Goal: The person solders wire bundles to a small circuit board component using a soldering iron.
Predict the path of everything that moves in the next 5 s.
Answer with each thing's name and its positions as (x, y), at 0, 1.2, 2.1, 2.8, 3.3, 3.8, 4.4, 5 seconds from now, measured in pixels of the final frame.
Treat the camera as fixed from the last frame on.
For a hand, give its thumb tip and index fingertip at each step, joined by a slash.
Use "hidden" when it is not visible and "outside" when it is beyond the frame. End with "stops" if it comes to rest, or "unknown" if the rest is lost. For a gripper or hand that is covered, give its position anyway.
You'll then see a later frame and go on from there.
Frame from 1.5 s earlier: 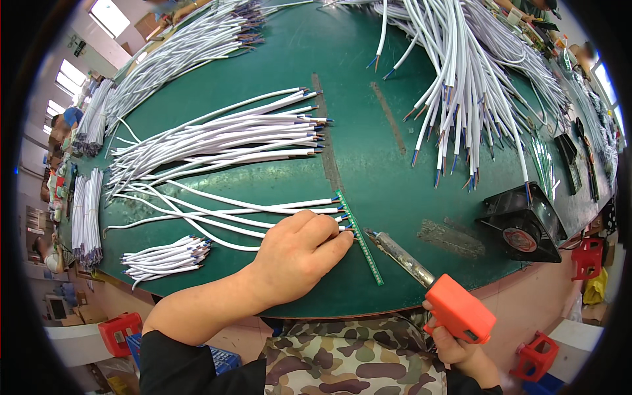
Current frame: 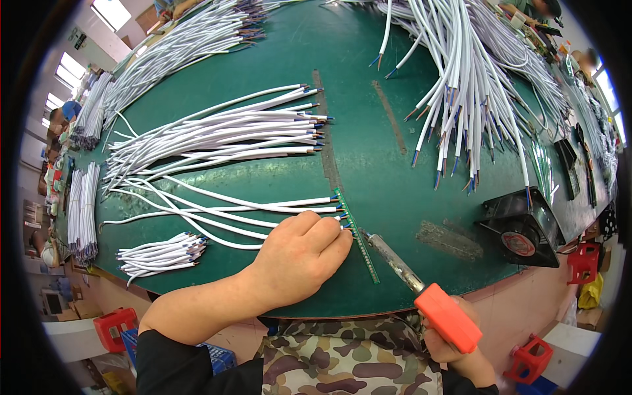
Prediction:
soldering iron with orange handle: (429, 299) (435, 301) (445, 297) (457, 294) (447, 298) (435, 301) (426, 303) (434, 305)
white two-core cable: (232, 216) (231, 217) (208, 212) hidden hidden hidden hidden hidden
white two-core cable: hidden (220, 160) (210, 194) (220, 202) (229, 213) stops
left hand: (331, 250)/(345, 236) (332, 250)/(346, 235) (310, 213)/(320, 198) (340, 249)/(362, 234) (336, 254)/(351, 249) stops
right hand: (426, 325)/(426, 319) (431, 325)/(432, 320) (437, 331)/(437, 318) (443, 327)/(444, 321) (435, 334)/(440, 324) (429, 332)/(431, 321) (420, 328)/(436, 305) (433, 326)/(433, 319)

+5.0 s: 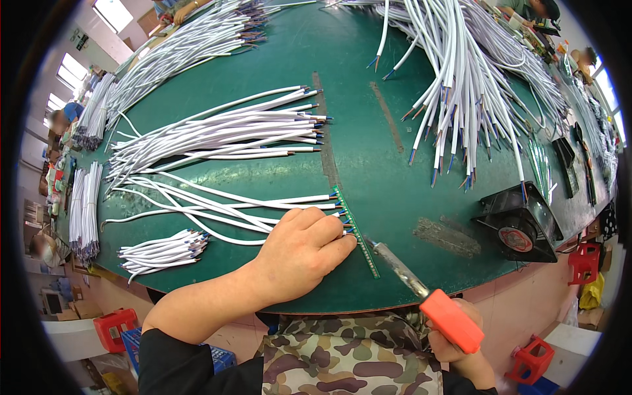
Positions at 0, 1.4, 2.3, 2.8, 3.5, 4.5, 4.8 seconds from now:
soldering iron with orange handle: (433, 301) (448, 298) (447, 303) (439, 306) (425, 306) (436, 310) (436, 308)
white two-core cable: (222, 158) (209, 194) (233, 234) (241, 235) stops
left hand: (335, 251)/(350, 241) (309, 219)/(326, 213) (339, 261)/(346, 239) (338, 267)/(357, 249) stops
right hand: (432, 323)/(431, 315) (442, 326)/(444, 310) (442, 331)/(444, 323) (436, 329)/(437, 325) (436, 328)/(443, 307) (434, 334)/(438, 321) (435, 332)/(437, 327)

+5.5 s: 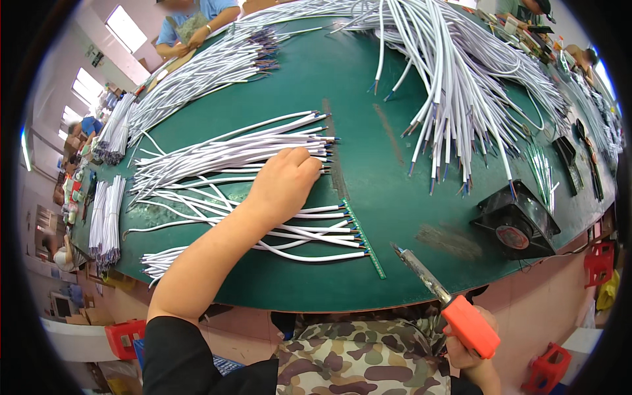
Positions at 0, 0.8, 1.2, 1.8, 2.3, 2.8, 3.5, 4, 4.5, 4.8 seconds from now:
soldering iron with orange handle: (452, 306) (457, 310) (451, 312) (437, 313) (433, 315) (440, 315) (434, 313) (445, 314) (449, 311) (459, 303)
white two-core cable: (237, 180) (256, 232) (260, 239) (263, 240) (263, 241) (262, 240) (262, 240) (261, 240) (264, 242) (273, 246)
left hand: (314, 175)/(316, 168) (358, 268)/(375, 249) (352, 276)/(368, 261) (351, 277)/(368, 258) (352, 276)/(368, 258) (352, 276)/(368, 258) (352, 275)/(368, 259) (352, 276)/(368, 258) (352, 276)/(367, 259) (308, 175)/(317, 167)
right hand: (452, 329)/(451, 326) (452, 333)/(455, 327) (447, 334)/(448, 331) (440, 333)/(441, 329) (442, 337)/(446, 315) (441, 337)/(440, 325) (446, 336)/(454, 313) (445, 334)/(448, 325) (451, 335)/(449, 333) (457, 331)/(456, 318)

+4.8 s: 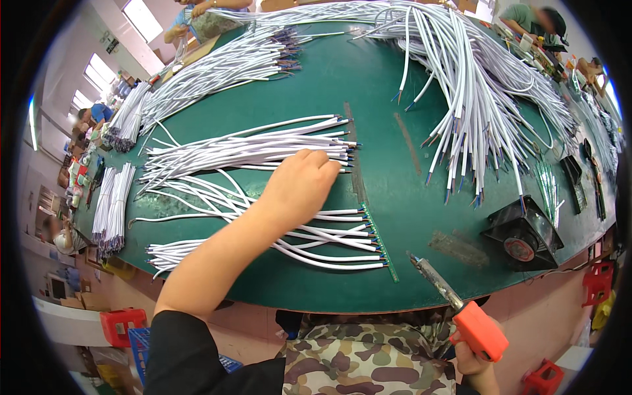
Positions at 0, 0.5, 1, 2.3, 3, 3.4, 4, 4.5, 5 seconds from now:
soldering iron with orange handle: (463, 311) (468, 315) (467, 321) (443, 329) (442, 328) (454, 332) (451, 328) (460, 324) (462, 328)
white two-core cable: (257, 167) (264, 202) (274, 233) (276, 238) (275, 240) (276, 240) (277, 239) (281, 244) hidden
left hand: (326, 179)/(335, 171) (357, 235)/(373, 224) (366, 290)/(382, 271) (364, 285)/(383, 274) (365, 285)/(383, 273) (366, 285)/(383, 273) (365, 284)/(385, 273) (280, 173)/(292, 163) (279, 170)/(285, 168)
right hand: (460, 338)/(460, 326) (454, 348)/(467, 323) (453, 354)/(467, 329) (448, 345)/(447, 339) (437, 349)/(459, 327) (456, 348)/(458, 338) (455, 350)/(452, 343) (457, 347)/(456, 343) (461, 348)/(460, 344)

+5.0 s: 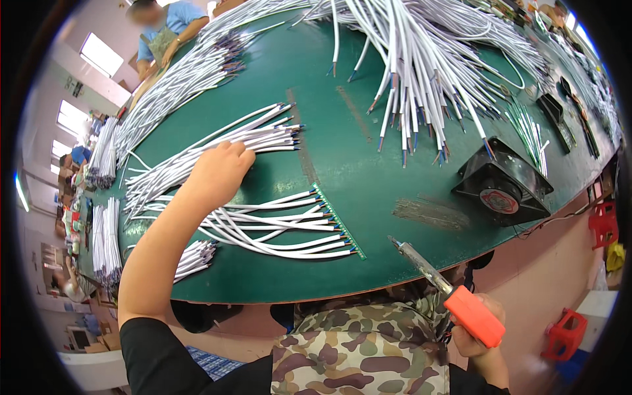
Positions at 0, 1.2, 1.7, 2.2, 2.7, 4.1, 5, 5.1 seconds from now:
soldering iron with orange handle: (455, 297) (458, 299) (447, 304) (440, 305) (435, 305) (447, 308) (453, 291) (450, 287)
white two-core cable: (184, 181) (240, 228) (241, 231) (242, 232) (241, 233) (237, 234) hidden hidden
left hand: (236, 169)/(241, 166) (339, 269)/(353, 244) (340, 271)/(355, 261) (338, 272)/(356, 258) (339, 272)/(356, 258) (342, 275)/(357, 257) (291, 205)/(296, 192) (291, 206)/(297, 194)
right hand: (458, 319)/(456, 315) (454, 320)/(456, 317) (445, 328)/(447, 322) (440, 324)/(444, 316) (446, 327)/(445, 317) (448, 327)/(451, 312) (450, 316)/(449, 313) (447, 314)/(446, 312)

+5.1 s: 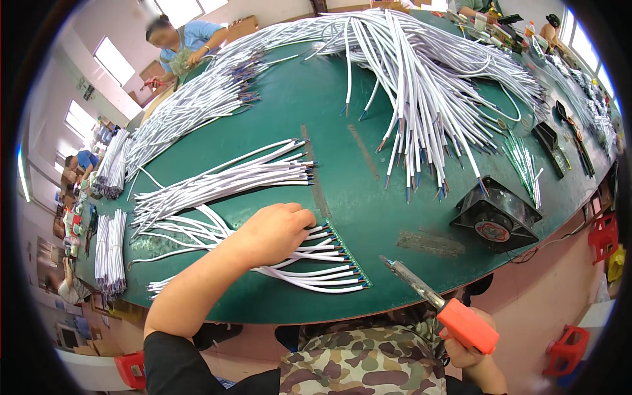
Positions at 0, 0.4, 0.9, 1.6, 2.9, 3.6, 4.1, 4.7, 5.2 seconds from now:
soldering iron with orange handle: (448, 309) (443, 301) (449, 295) (451, 292) stops
narrow green circuit board strip: (350, 254) (354, 253) (365, 254) (367, 244) (369, 247) (368, 238) (370, 250) (368, 244) (370, 243)
left hand: (304, 235)/(309, 224) (315, 231)/(325, 223) (339, 224)/(346, 219) (340, 214)/(341, 209) (343, 220)/(342, 217) (336, 221)/(346, 214) (345, 224)/(353, 221) (340, 242)/(343, 237) (344, 232)/(351, 229)
right hand: (445, 333)/(444, 331) (443, 328)/(444, 320) (441, 327)/(442, 321) (444, 324)/(444, 318) (443, 326)/(445, 315) (445, 327)/(448, 316) (439, 329)/(447, 306) stops

